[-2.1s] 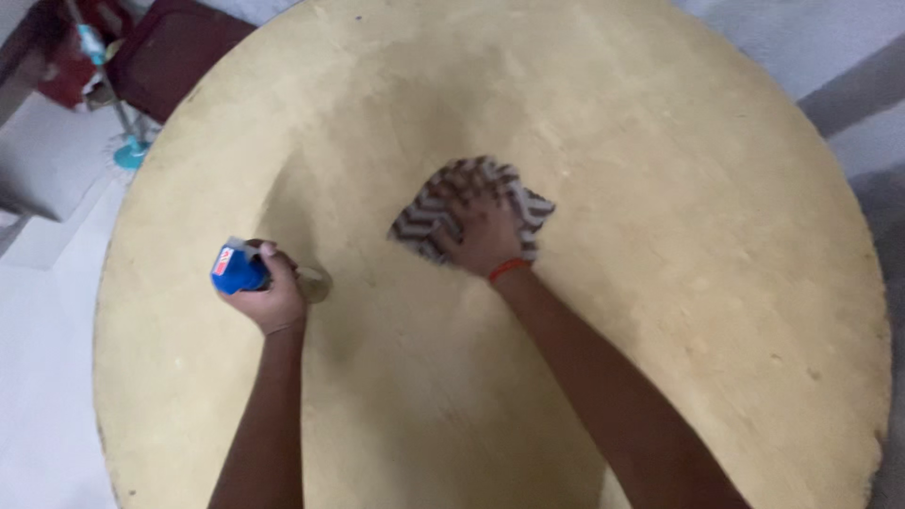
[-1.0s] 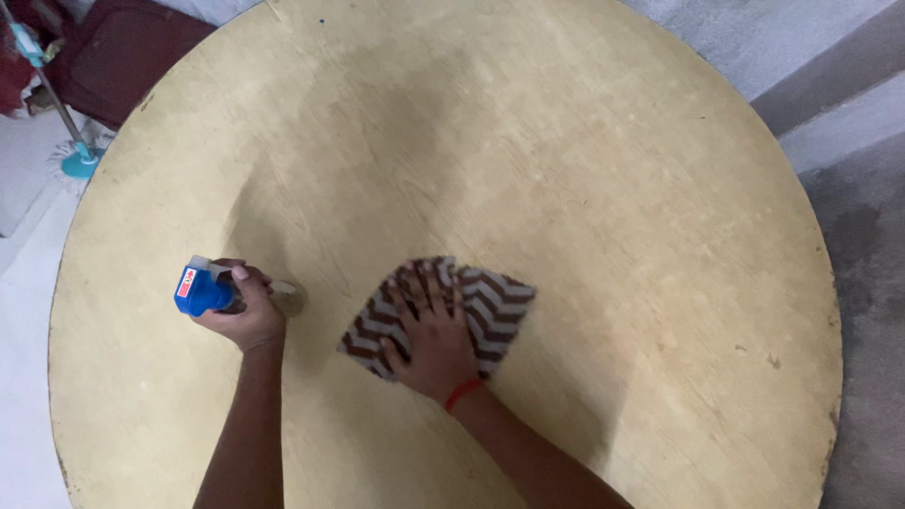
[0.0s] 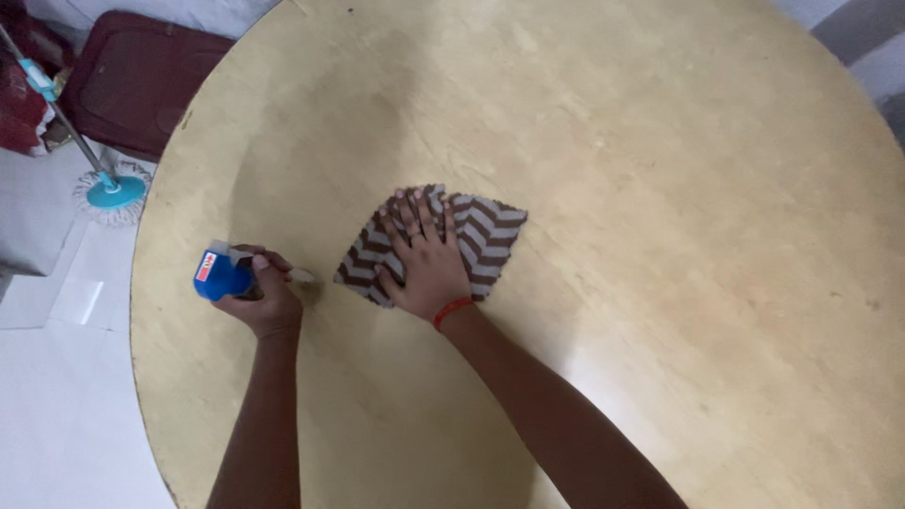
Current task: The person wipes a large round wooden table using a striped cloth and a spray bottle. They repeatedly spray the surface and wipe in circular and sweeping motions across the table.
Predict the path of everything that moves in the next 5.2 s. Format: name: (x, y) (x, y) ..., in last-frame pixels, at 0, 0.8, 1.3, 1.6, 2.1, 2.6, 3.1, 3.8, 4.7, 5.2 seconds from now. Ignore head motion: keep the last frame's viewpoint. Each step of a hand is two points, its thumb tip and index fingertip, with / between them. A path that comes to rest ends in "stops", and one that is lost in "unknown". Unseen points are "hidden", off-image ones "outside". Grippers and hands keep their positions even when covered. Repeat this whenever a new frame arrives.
brown and white zigzag striped cloth: (430, 247) (633, 137) (514, 376) (415, 281) (724, 185) (620, 309) (514, 142) (603, 123) (491, 335) (690, 277)
clear spray bottle with blue head: (247, 277) (239, 275) (246, 268) (241, 271) (233, 274) (230, 290) (240, 291) (250, 302) (230, 302) (300, 272)
left hand: (260, 253)/(252, 252) (255, 251)/(246, 246) (261, 247)/(251, 243) (264, 247)/(252, 241) (254, 250)/(243, 245) (256, 268)/(243, 259) (267, 268)/(246, 261) (275, 282)/(244, 272) (249, 274)/(227, 278) (322, 246)/(311, 250)
right hand: (376, 268)/(384, 208) (601, 130)/(620, 91) (462, 364)/(497, 318) (362, 294)/(376, 241) (702, 166)/(738, 130) (573, 279)/(629, 244) (459, 135)/(493, 87) (578, 131)/(596, 91) (437, 351)/(451, 294) (651, 260)/(692, 216)

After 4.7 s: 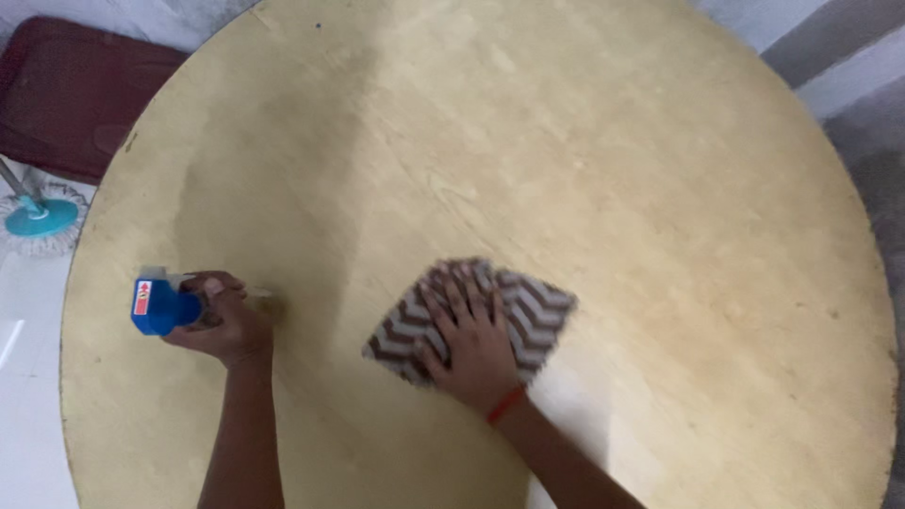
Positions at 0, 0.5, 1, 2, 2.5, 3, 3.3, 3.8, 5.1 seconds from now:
brown and white zigzag striped cloth: (471, 322) (651, 256) (574, 295) (745, 407) (781, 215) (586, 183) (547, 245) (550, 225) (386, 240)
clear spray bottle with blue head: (194, 305) (271, 271) (458, 227) (413, 242) (408, 238) (402, 238) (406, 232) (250, 338) (230, 332)
left hand: (215, 276)/(189, 280) (293, 243)/(282, 247) (483, 212)/(468, 209) (444, 229)/(413, 225) (438, 223)/(424, 217) (436, 221)/(392, 220) (433, 222)/(389, 215) (291, 330)/(284, 323) (265, 322)/(248, 316)
right hand: (419, 342)/(429, 284) (615, 242)/(649, 200) (527, 299)/(540, 244) (713, 386)/(757, 347) (741, 179)/(812, 159) (520, 195)/(547, 133) (481, 263)/(494, 197) (493, 222)/(538, 170) (342, 268)/(337, 208)

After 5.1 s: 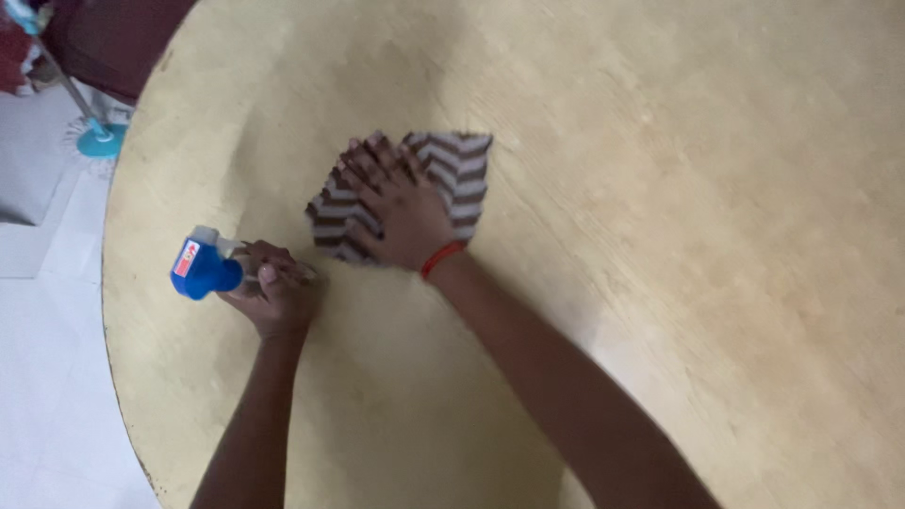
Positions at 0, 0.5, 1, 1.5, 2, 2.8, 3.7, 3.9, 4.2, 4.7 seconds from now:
brown and white zigzag striped cloth: (400, 194) (472, 163) (473, 158) (471, 156) (471, 156) (474, 155) (415, 180) (372, 239) (514, 374) (688, 222)
clear spray bottle with blue head: (238, 269) (216, 193) (319, 197) (266, 206) (244, 214) (288, 210) (277, 207) (277, 203) (232, 247) (431, 220)
left hand: (269, 261)/(258, 256) (244, 178)/(229, 212) (347, 195)/(319, 237) (301, 206)/(267, 183) (267, 164)/(262, 165) (318, 195)/(281, 208) (301, 174)/(291, 197) (302, 175)/(285, 187) (248, 218)/(230, 207) (443, 203)/(430, 204)
right hand: (353, 218)/(352, 156) (417, 172)/(434, 114) (422, 160)/(440, 100) (422, 162)/(437, 103) (420, 160)/(435, 103) (422, 158)/(438, 101) (352, 215)/(368, 148) (314, 287)/(304, 240) (476, 408)/(459, 354) (625, 210)/(665, 173)

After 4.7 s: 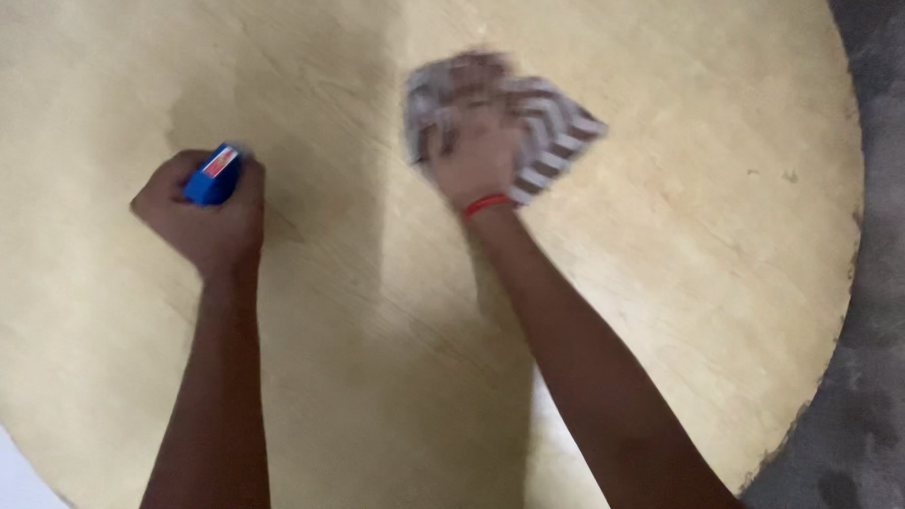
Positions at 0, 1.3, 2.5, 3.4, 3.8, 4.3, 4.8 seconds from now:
brown and white zigzag striped cloth: (498, 127) (398, 82) (260, 386) (205, 273) (184, 232) (316, 115) (176, 219)
clear spray bottle with blue head: (223, 188) (173, 199) (27, 292) (43, 319) (71, 346) (48, 346) (51, 319)
left hand: (236, 168)/(208, 170) (183, 156)/(124, 172) (20, 246)/outside (37, 277)/(36, 285) (78, 320)/(72, 321) (64, 314)/(45, 319) (64, 290)/(56, 297)
right hand: (435, 131)/(464, 85) (336, 109)/(347, 36) (223, 463)/(184, 389) (161, 311)/(124, 264) (135, 256)/(107, 206) (276, 118)/(290, 49) (125, 265)/(92, 203)

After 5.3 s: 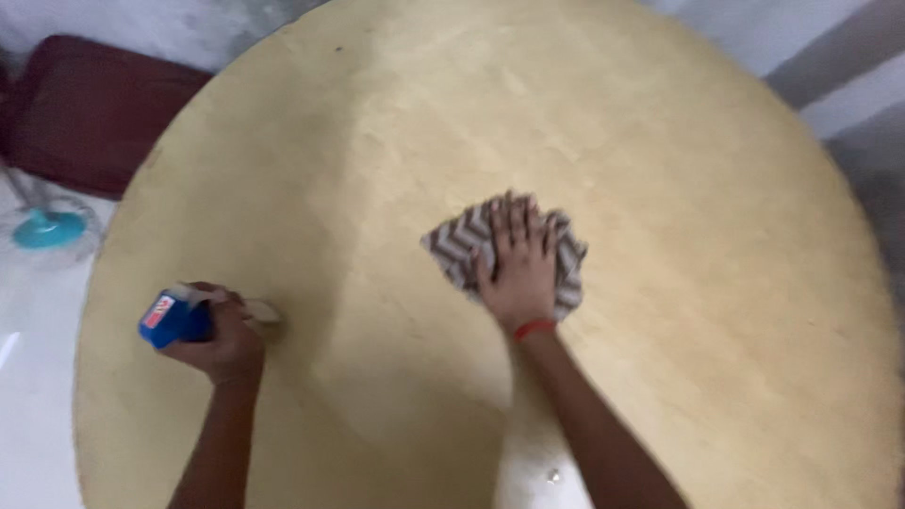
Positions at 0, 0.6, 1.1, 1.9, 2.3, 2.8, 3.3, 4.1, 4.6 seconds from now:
brown and white zigzag striped cloth: (509, 257) (486, 332) (591, 243) (535, 220) (641, 224) (641, 229) (644, 228) (646, 250) (551, 212)
clear spray bottle with blue head: (201, 317) (383, 246) (352, 248) (359, 251) (405, 223) (512, 185) (513, 189) (538, 199) (446, 206)
left hand: (223, 296)/(183, 296) (401, 229)/(395, 229) (369, 230)/(328, 223) (380, 234)/(365, 230) (430, 222)/(387, 209) (554, 181)/(525, 176) (567, 164)/(530, 178) (585, 161)/(559, 174) (489, 185)/(453, 195)
right hand: (478, 252)/(499, 203) (434, 340)/(442, 284) (558, 239)/(578, 192) (508, 231)/(516, 182) (613, 213)/(646, 170) (615, 219)/(648, 175) (618, 217)/(653, 176) (607, 226)/(644, 182) (506, 220)/(518, 174)

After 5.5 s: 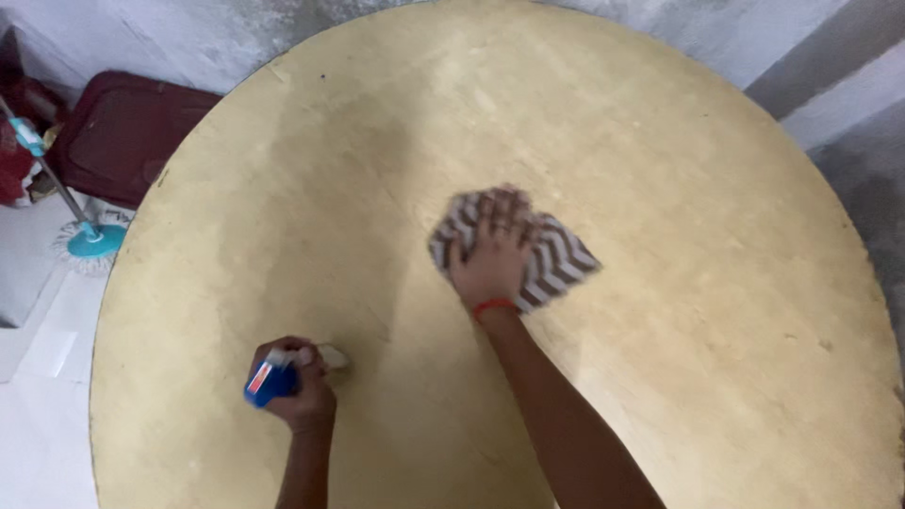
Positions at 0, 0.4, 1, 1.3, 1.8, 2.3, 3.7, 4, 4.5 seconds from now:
brown and white zigzag striped cloth: (512, 250) (330, 256) (646, 219) (717, 407) (448, 352) (419, 298) (307, 210) (275, 155) (402, 87)
clear spray bottle with blue head: (290, 373) (280, 368) (270, 375) (271, 369) (279, 357) (303, 389) (207, 226) (197, 242) (186, 244)
left hand: (303, 342)/(301, 344) (292, 344)/(288, 346) (284, 348)/(269, 346) (290, 344)/(274, 340) (302, 341)/(286, 335) (326, 368)/(322, 368) (222, 219)/(235, 218) (210, 229)/(221, 225) (213, 237)/(223, 226)
right hand: (455, 234)/(491, 193) (280, 283)/(278, 227) (616, 209)/(640, 170) (685, 377)/(734, 346) (398, 357)/(420, 301) (370, 299)/(394, 247) (267, 229)/(255, 177) (237, 164)/(234, 117) (366, 71)/(396, 62)

